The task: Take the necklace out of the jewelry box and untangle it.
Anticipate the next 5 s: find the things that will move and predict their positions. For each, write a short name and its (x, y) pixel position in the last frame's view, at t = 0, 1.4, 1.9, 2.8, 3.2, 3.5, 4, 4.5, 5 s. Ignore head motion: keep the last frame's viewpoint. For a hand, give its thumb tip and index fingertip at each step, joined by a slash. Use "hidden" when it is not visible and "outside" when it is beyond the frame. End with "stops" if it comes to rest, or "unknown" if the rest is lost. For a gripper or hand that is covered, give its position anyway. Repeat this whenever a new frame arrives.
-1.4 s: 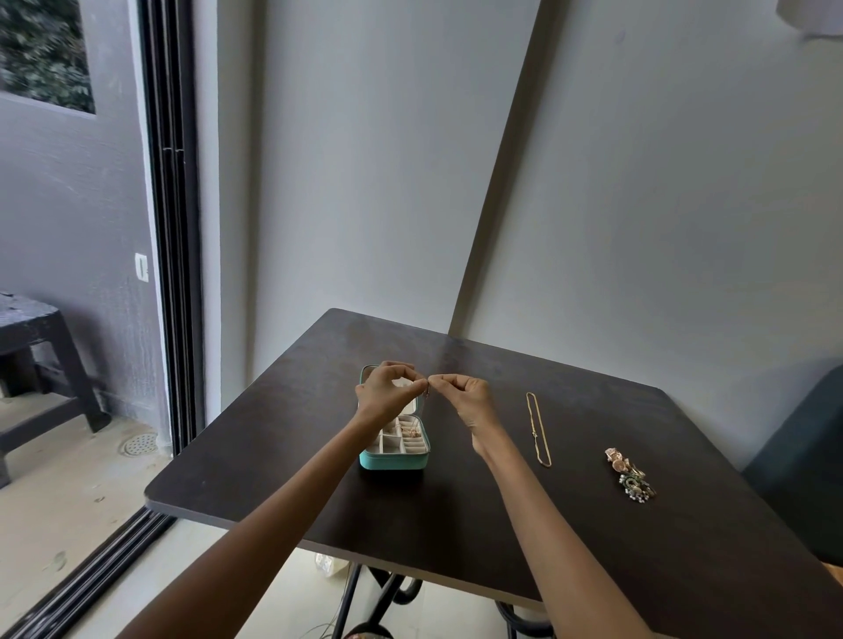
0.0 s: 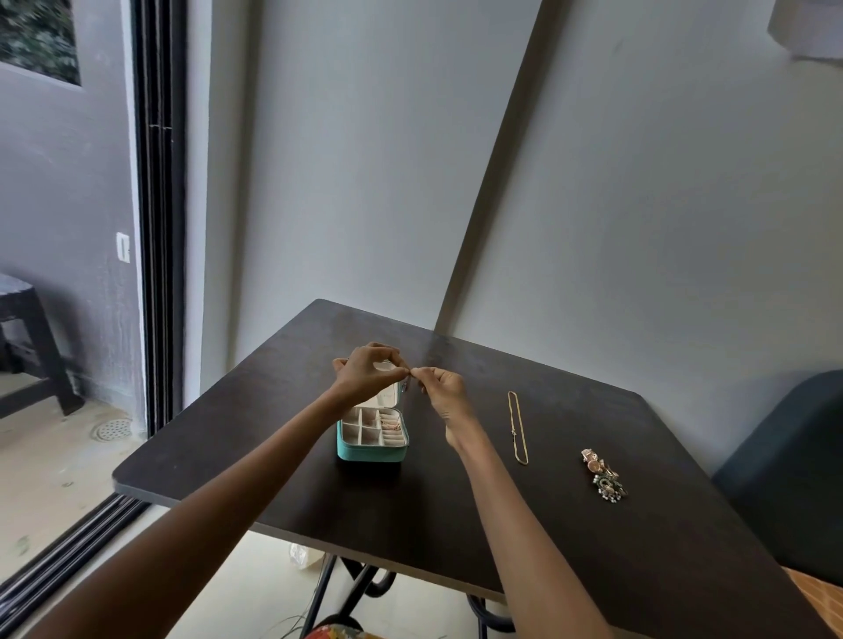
left hand: (410, 370)/(403, 376) (376, 358)/(375, 363) (388, 383)/(399, 389) (406, 378)/(407, 382) (408, 388)/(410, 400) (410, 385)/(408, 386) (414, 386)/(407, 387) (388, 383)/(385, 394) (367, 360)/(370, 368)
right hand: (413, 368)/(414, 383) (429, 369)/(426, 374) (428, 378)/(415, 370) (422, 375)/(419, 369) (420, 375)/(433, 365) (422, 376)/(432, 366) (417, 378)/(431, 370) (435, 372)/(447, 368) (436, 371)/(440, 368)

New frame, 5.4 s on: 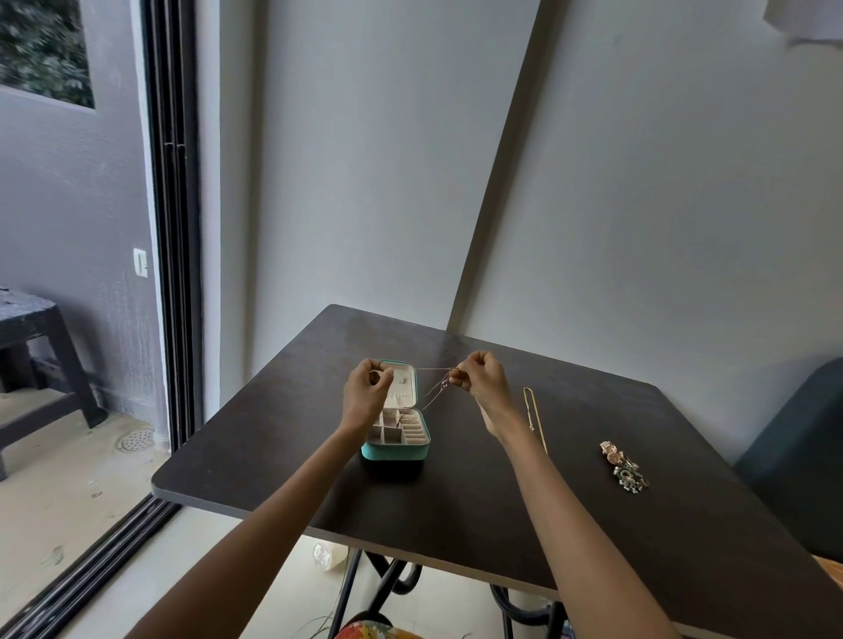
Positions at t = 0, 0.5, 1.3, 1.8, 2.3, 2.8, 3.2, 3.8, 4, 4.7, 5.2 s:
thin necklace with small pendants: (435, 386) (435, 386) (431, 405) (433, 397) (428, 393) (425, 377) (422, 367) (426, 369) (428, 373) (430, 357) (439, 371)
left hand: (391, 370)/(391, 374) (387, 371)/(389, 392) (436, 393)/(432, 388) (427, 384)/(422, 387) (430, 399)/(428, 391) (412, 389)/(411, 388) (378, 352)/(387, 359) (368, 356)/(371, 368) (386, 359)/(387, 389) (413, 395)/(397, 340) (425, 387)/(378, 330)
right hand: (465, 366)/(467, 363) (462, 372)/(463, 365) (435, 379)/(444, 374) (454, 380)/(459, 376) (438, 369)/(451, 362) (468, 322)/(481, 322) (492, 334)/(495, 331) (496, 333)/(496, 328) (491, 330)/(490, 324) (478, 330)/(478, 321) (480, 347)/(483, 336)

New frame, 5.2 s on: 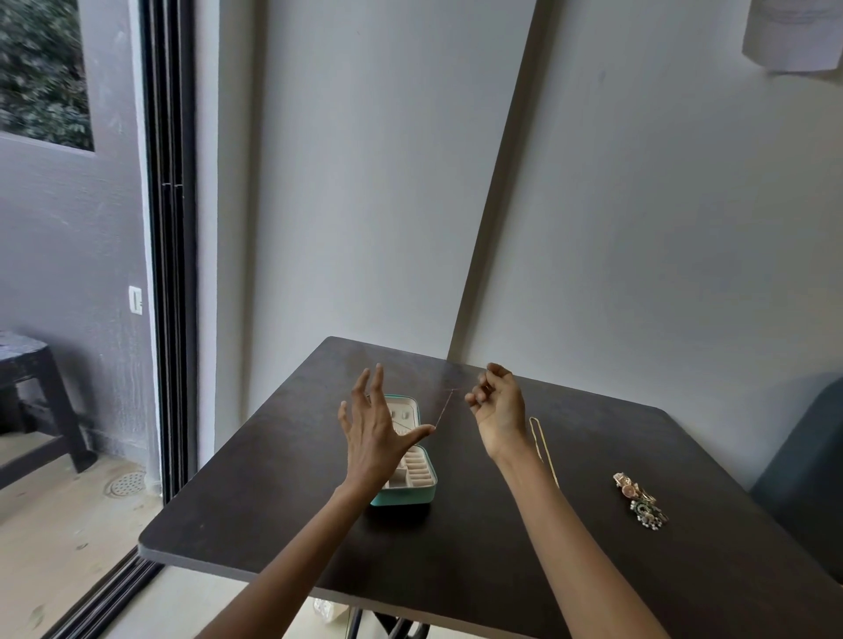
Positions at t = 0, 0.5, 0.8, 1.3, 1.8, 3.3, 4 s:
thin necklace with small pendants: (443, 406) (438, 415) (442, 413) (431, 412) (402, 432) (407, 421) (424, 433)
left hand: (429, 424)/(378, 366) (429, 427)/(424, 427) (440, 424)/(441, 414) (429, 412)/(428, 413) (422, 394)/(424, 396) (375, 401)/(375, 400) (402, 433)/(417, 431)
right hand: (484, 380)/(486, 369) (460, 377)/(459, 368) (456, 378)/(455, 370) (450, 388)/(448, 380) (416, 409)/(411, 401) (443, 354)/(430, 363) (440, 333)/(426, 339)

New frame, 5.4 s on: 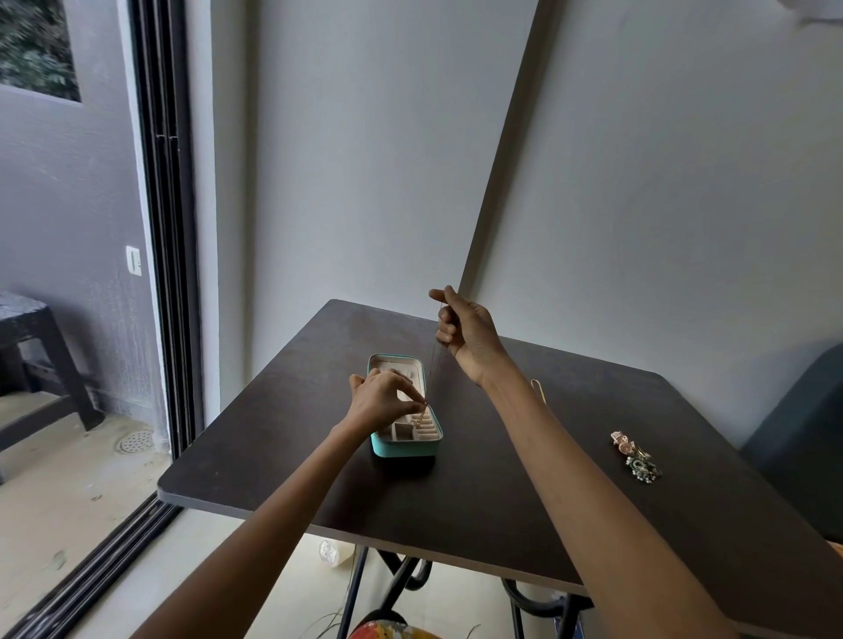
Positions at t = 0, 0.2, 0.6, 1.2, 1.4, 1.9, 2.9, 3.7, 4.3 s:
thin necklace with small pendants: (429, 385) (428, 388) (427, 388) (421, 378) (423, 379) (426, 387) (406, 385) (405, 376) (417, 375)
left hand: (425, 400)/(422, 394) (426, 400)/(422, 396) (426, 399)/(420, 396) (425, 403)/(420, 402) (428, 401)/(418, 400) (424, 381)/(421, 383) (392, 339)/(396, 346) (362, 339)/(366, 331) (371, 353)/(373, 344)
right hand: (445, 291)/(430, 297) (444, 291)/(430, 297) (445, 294)/(431, 300) (446, 296)/(432, 302) (447, 292)/(433, 298) (449, 301)/(435, 306) (422, 388)/(424, 396) (451, 383)/(445, 388) (490, 361)/(484, 362)

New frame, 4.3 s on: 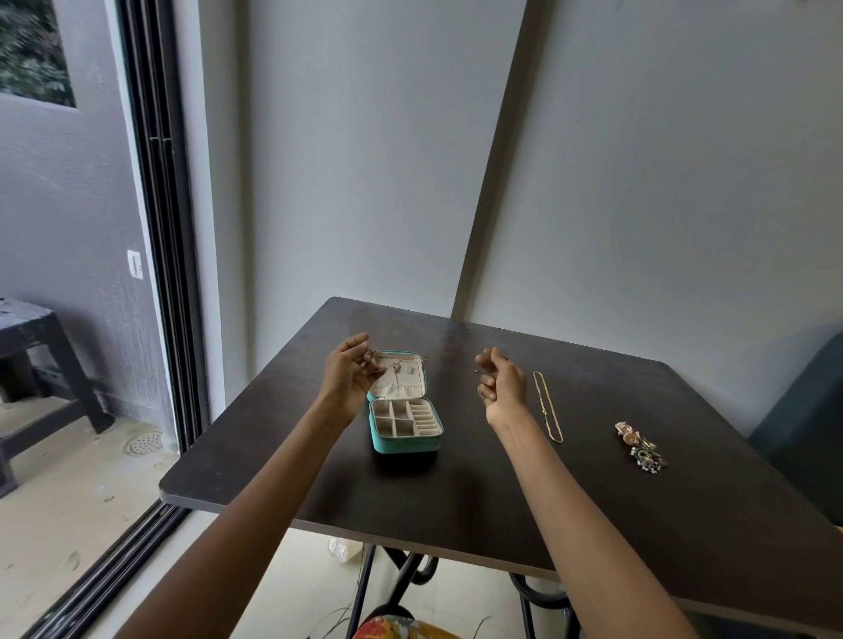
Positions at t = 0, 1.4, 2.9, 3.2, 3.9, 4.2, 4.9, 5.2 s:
thin necklace with small pendants: (415, 370) (435, 367) (446, 393) (454, 402) (470, 437) (470, 437) (475, 437) (476, 417)
left hand: (368, 349)/(370, 340) (401, 387)/(400, 379) (370, 348)/(372, 356) (393, 361)/(390, 362) (406, 388)/(407, 388) (431, 392)/(428, 388) (458, 423)/(453, 414) (468, 398)/(462, 396)
right hand: (489, 354)/(483, 356) (506, 316)/(500, 321) (537, 403)/(528, 405) (545, 400)/(532, 404) (520, 421)/(517, 440) (528, 417)/(526, 426) stops

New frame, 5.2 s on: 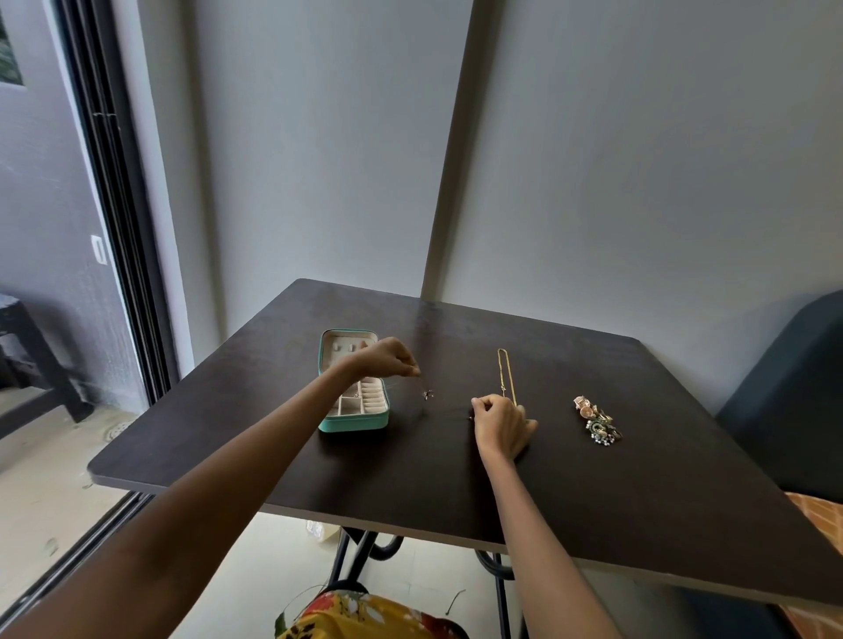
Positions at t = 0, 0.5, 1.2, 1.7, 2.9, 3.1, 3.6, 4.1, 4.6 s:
thin necklace with small pendants: (429, 394) (427, 377) (410, 375) (406, 371) (400, 377) (403, 366) (406, 358) (402, 360) (395, 371)
left hand: (418, 374)/(415, 373) (425, 360)/(422, 365) (409, 352)/(409, 359) (408, 350)/(409, 356) (409, 351)/(402, 361) (398, 344)/(393, 356) (342, 329)/(352, 336) (347, 337)/(357, 335) (341, 326)/(342, 330)
right hand: (483, 397)/(482, 403) (426, 370)/(430, 373) (432, 357)/(429, 361) (416, 351)/(417, 353) (411, 351)/(408, 355) (422, 345)/(418, 353) (440, 365)/(434, 373) (445, 350)/(451, 359) (437, 359)/(440, 349)

